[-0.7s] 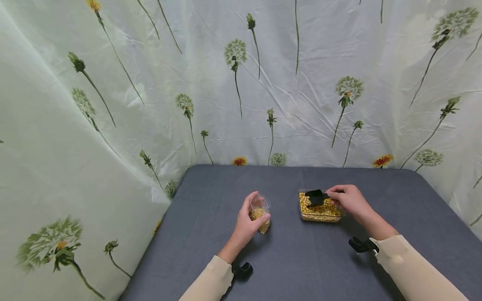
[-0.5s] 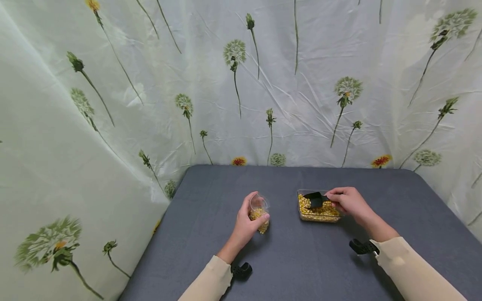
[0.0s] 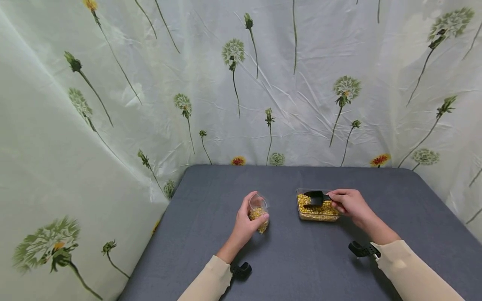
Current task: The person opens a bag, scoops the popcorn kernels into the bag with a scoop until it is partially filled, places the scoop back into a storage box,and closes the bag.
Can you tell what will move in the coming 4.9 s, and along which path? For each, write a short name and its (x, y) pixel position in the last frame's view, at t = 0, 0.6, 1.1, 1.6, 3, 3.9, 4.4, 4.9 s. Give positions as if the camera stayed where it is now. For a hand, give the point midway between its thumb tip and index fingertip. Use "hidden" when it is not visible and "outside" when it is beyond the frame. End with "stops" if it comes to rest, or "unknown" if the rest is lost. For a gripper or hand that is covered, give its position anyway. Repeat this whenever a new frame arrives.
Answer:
black plastic scoop: (319, 198) (326, 199) (325, 196) (318, 198) (273, 199) (270, 201) (275, 199) (290, 196)
right hand: (328, 196) (337, 198) (337, 196) (329, 198) (283, 194) (276, 199) (284, 198) (298, 195)

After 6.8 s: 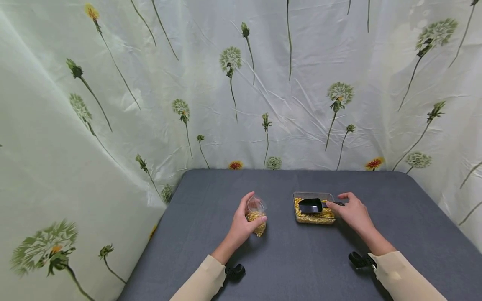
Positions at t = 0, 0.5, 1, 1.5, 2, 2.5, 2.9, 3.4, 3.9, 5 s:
small clear zip bag of popcorn kernels: (256, 216) (257, 217) (256, 216) (256, 216) (255, 216) (256, 217) (260, 217) (268, 214) stops
left hand: (258, 205) (253, 201) (244, 190) (250, 194) (252, 198) (251, 201) (250, 201) (254, 203) (256, 205) (259, 207)
right hand: (333, 201) (342, 195) (315, 194) (274, 211) (258, 219) (262, 219) (269, 214) (278, 205) stops

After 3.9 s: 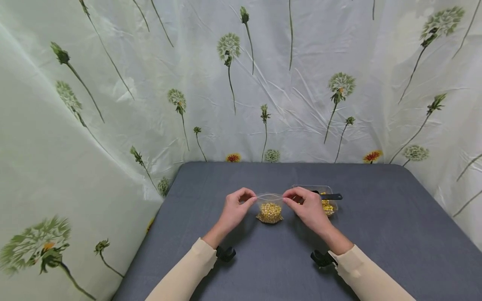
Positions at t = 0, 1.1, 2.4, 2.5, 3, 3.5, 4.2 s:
left hand: (255, 199) (258, 201) (263, 205) (263, 206) (266, 207) (269, 207) (260, 206)
right hand: (281, 200) (279, 202) (274, 208) (274, 208) (270, 208) (270, 207) (281, 206)

